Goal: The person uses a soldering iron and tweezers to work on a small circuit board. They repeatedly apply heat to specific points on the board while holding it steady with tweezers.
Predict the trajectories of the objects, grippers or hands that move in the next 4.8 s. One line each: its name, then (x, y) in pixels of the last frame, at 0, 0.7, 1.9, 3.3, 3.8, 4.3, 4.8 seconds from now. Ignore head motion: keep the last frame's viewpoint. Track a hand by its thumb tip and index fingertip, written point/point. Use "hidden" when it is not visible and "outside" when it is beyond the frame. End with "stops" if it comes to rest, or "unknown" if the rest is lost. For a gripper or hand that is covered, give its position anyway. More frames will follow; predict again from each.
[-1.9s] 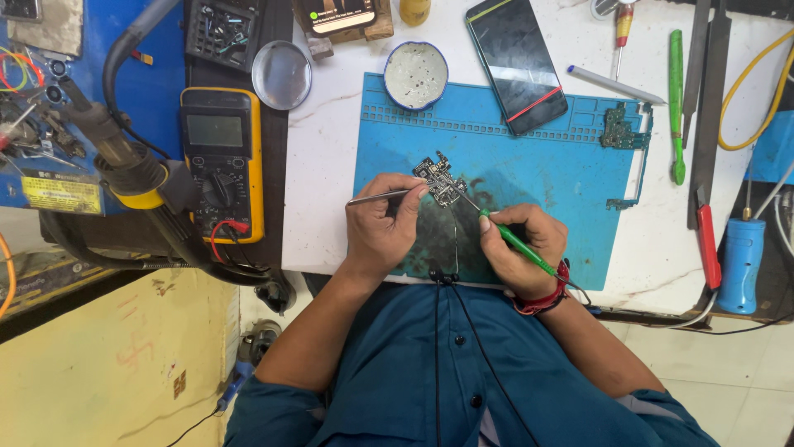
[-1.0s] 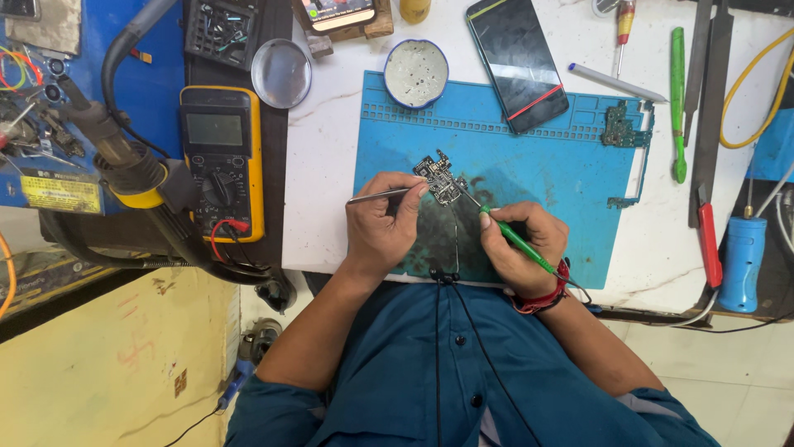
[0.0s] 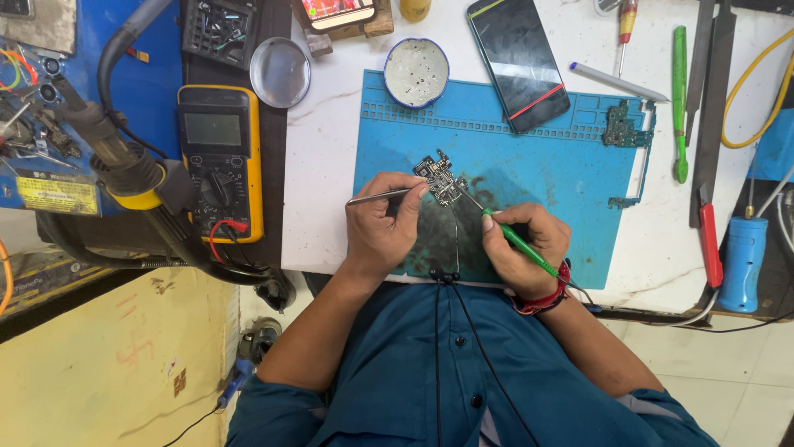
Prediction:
green soldering iron: (512, 237) (509, 241) (507, 243) (503, 197) (517, 222) stops
metal tweezers: (387, 195) (387, 195) (388, 194) (371, 212) (388, 198) stops
left hand: (424, 186)/(417, 182) (424, 187)/(418, 182) (424, 185)/(419, 182) (411, 204)/(408, 195) (425, 190)/(421, 188) stops
right hand: (487, 217)/(498, 219) (485, 221)/(495, 222) (481, 222)/(491, 222) (487, 209)/(503, 173) (493, 209)/(501, 204) (488, 209)/(497, 209) (488, 209)/(497, 210)

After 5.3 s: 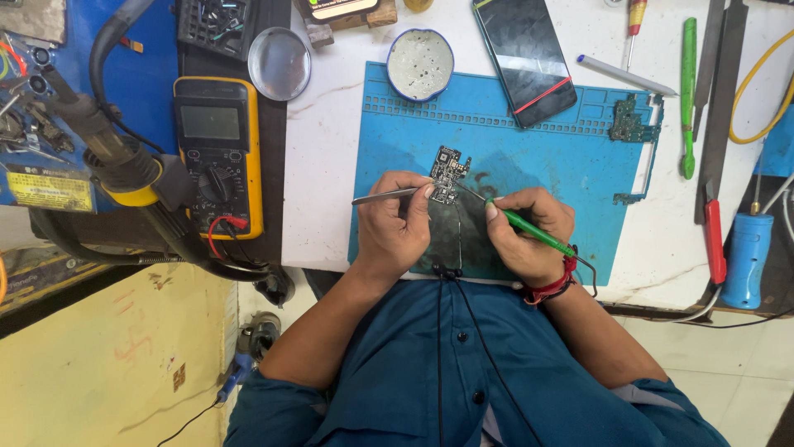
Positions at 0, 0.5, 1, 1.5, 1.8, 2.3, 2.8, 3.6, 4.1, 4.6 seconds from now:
green soldering iron: (516, 221) (516, 221) (517, 219) (517, 221) (517, 221) (517, 220) (521, 216) (486, 205) (517, 226) (515, 224)
right hand: (491, 205)/(500, 204) (492, 205)/(501, 203) (492, 204)/(502, 203) (492, 204)/(500, 204) (493, 205)/(502, 204) (491, 204)/(500, 203) (496, 201)/(500, 191) (461, 197)/(469, 176) (497, 213)/(502, 204) (493, 210)/(502, 207)

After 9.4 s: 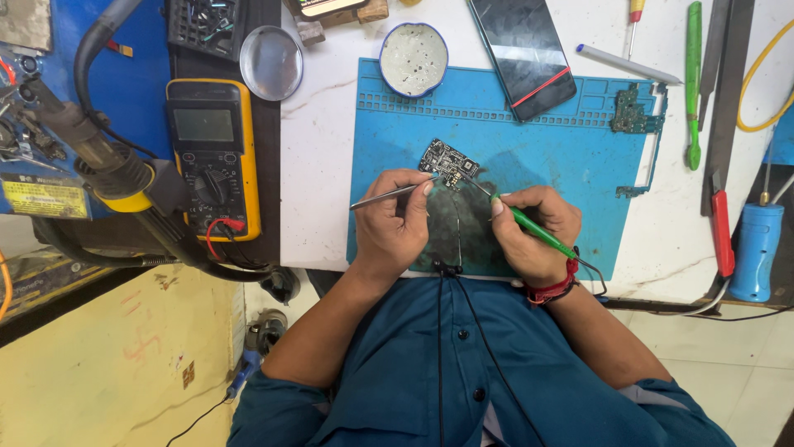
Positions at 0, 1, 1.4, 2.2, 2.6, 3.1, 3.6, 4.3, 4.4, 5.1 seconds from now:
metal tweezers: (392, 194) (364, 21) (340, 137) (391, 180) stops
left hand: (428, 182)/(425, 179) (354, 31)/(337, 27) (373, 128)/(369, 100) (428, 174)/(431, 165) (425, 169)/(429, 162) stops

